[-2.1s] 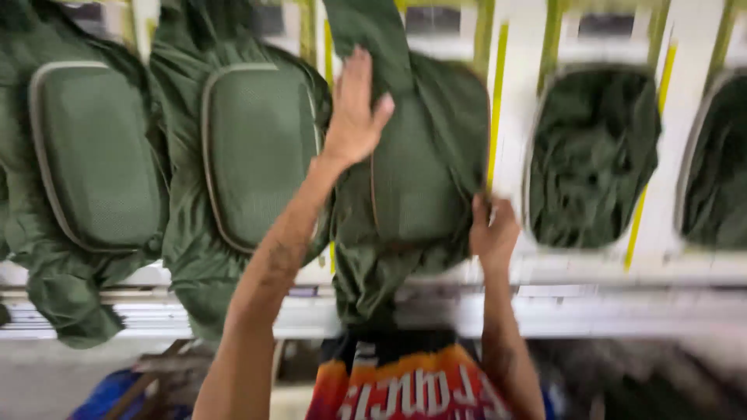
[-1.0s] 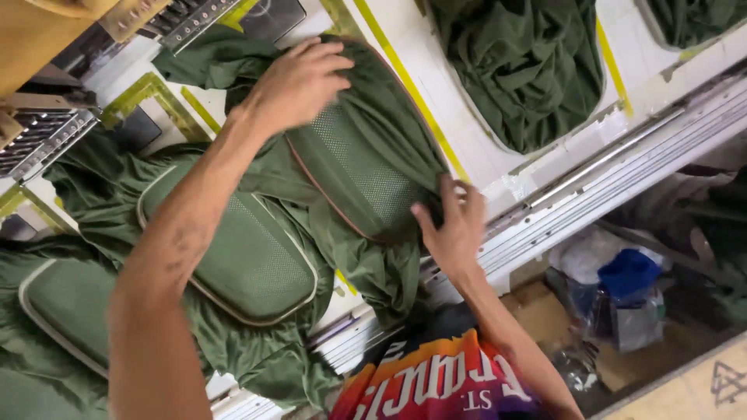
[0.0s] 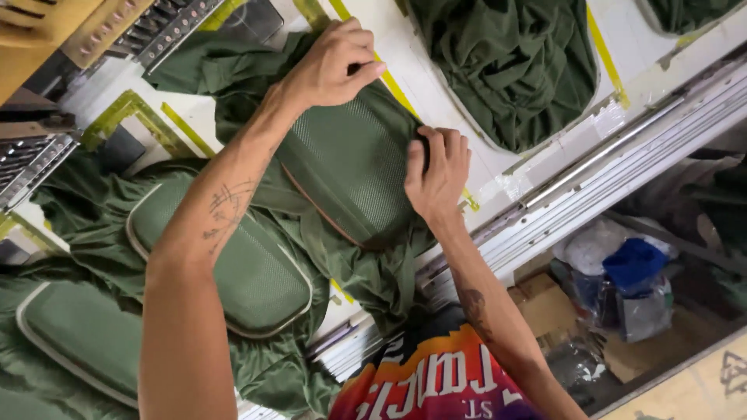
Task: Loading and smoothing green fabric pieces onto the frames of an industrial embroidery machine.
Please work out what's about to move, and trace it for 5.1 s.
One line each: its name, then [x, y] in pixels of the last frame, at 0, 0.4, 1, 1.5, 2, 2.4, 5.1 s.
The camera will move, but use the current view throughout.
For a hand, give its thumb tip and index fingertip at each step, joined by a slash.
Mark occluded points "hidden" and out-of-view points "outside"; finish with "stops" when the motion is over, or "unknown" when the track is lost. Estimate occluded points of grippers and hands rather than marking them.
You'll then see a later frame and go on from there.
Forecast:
green mesh garment in brown hoop: [348, 157] [347, 164] [351, 165] [346, 164] [341, 167] [333, 161] [322, 180]
left hand: [385, 67]/[353, 79] [395, 108]/[395, 108] [412, 74]/[396, 70] [405, 83]/[401, 68] [333, 111]/[310, 82] [245, 98]/[226, 105] unknown
right hand: [417, 142]/[420, 134] [424, 131]/[420, 127] [425, 124]/[415, 118] [419, 121]/[412, 112] [342, 109]/[330, 77] [347, 43]/[341, 35] [338, 179]/[322, 149]

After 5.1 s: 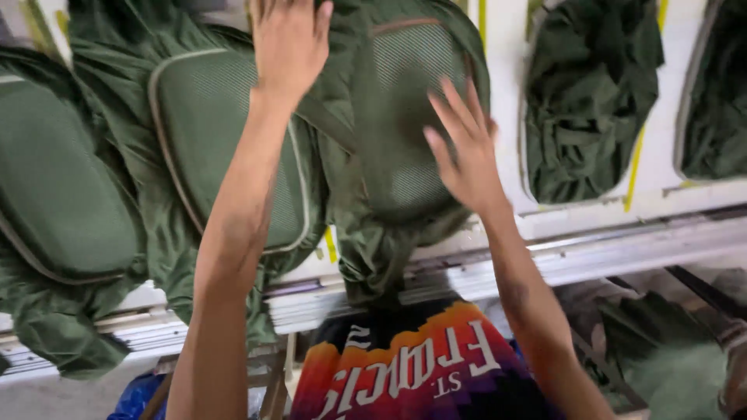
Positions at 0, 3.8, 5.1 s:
green mesh garment in brown hoop: [409, 123] [420, 118] [432, 126]
green mesh garment in white hoop: [589, 99] [589, 99] [645, 110]

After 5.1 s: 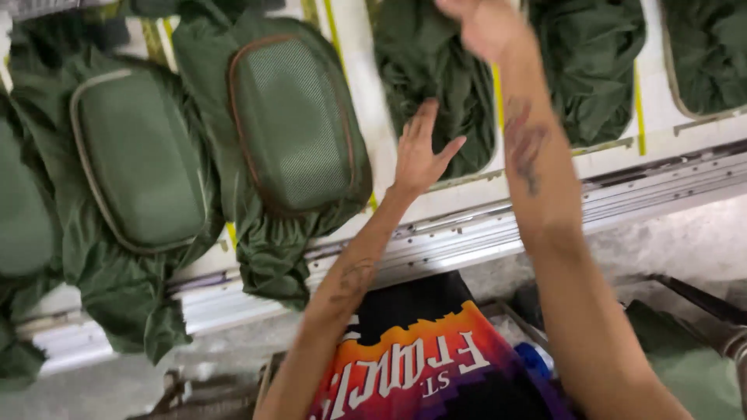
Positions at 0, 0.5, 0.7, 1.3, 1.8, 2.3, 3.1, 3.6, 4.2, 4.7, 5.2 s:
green mesh garment in white hoop: [434, 82] [464, 62] [450, 59] [483, 75] [451, 105] [429, 80] [449, 92] [459, 104] [462, 110] [425, 81] [424, 89]
left hand: [458, 139]/[429, 105] [337, 48]/[331, 59] [347, 34]/[326, 29] [392, 146]/[397, 139] [444, 153]/[440, 164] [469, 132]/[455, 111] [436, 160]/[406, 134] [424, 228]/[387, 211] [445, 210]/[409, 196] [381, 196]/[394, 215] [366, 77]/[342, 52]

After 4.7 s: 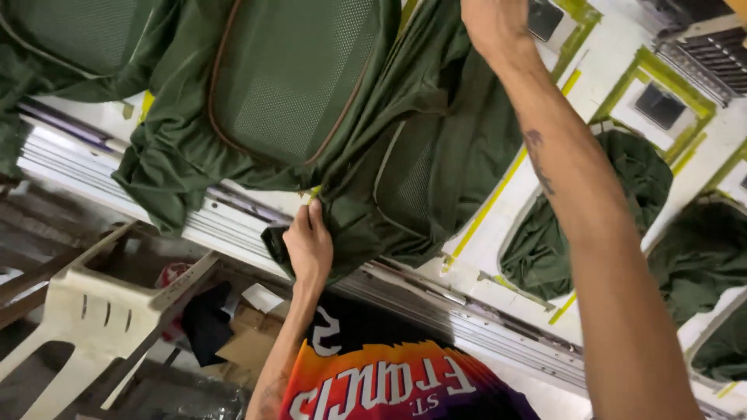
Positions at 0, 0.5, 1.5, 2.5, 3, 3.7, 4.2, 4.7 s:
green mesh garment in white hoop: [432, 152] [422, 160] [428, 180] [428, 138] [447, 120] [453, 142] [445, 152] [451, 155]
left hand: [313, 205]/[311, 231] [391, 88]/[387, 44] [399, 196]/[402, 161] [457, 10]/outside [482, 47]/[531, 28] [546, 98]/[546, 94] [529, 129]/[524, 121] [514, 158]/[523, 166]

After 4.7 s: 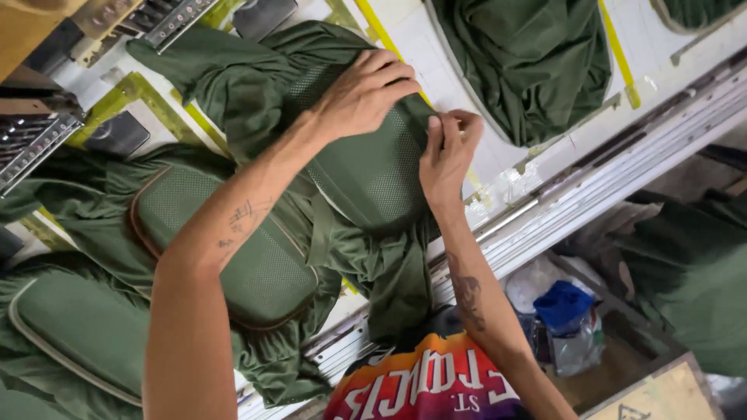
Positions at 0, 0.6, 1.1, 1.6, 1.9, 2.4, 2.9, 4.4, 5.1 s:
green mesh garment in white hoop: [364, 157] [362, 147] [363, 144] [362, 154] [370, 165] [374, 166] [367, 154] [353, 137] [354, 140]
left hand: [401, 91]/[414, 84] [426, 73]/[401, 61] [457, 216]/[454, 183] [461, 229]/[459, 237] [464, 216]/[467, 219] [485, 226]/[478, 205] [335, 60]/[317, 29] outside [352, 6]/[340, 8]
right hand: [439, 119]/[434, 119] [434, 104]/[437, 116] [448, 158]/[445, 120] [471, 190]/[450, 194] [473, 195]/[474, 201] [501, 198]/[489, 196] [359, 37]/[342, 23] [361, 15]/[357, 1] outside

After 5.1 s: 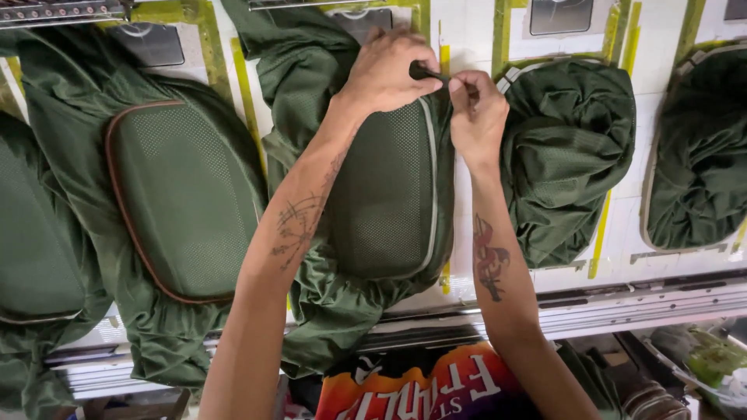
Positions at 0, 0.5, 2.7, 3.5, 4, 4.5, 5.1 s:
green mesh garment in white hoop: [376, 184] [375, 184] [359, 192] [370, 183] [364, 227] [361, 220] [352, 203]
right hand: [457, 81]/[455, 80] [452, 80]/[456, 101] [284, 62]/[298, 14] unknown

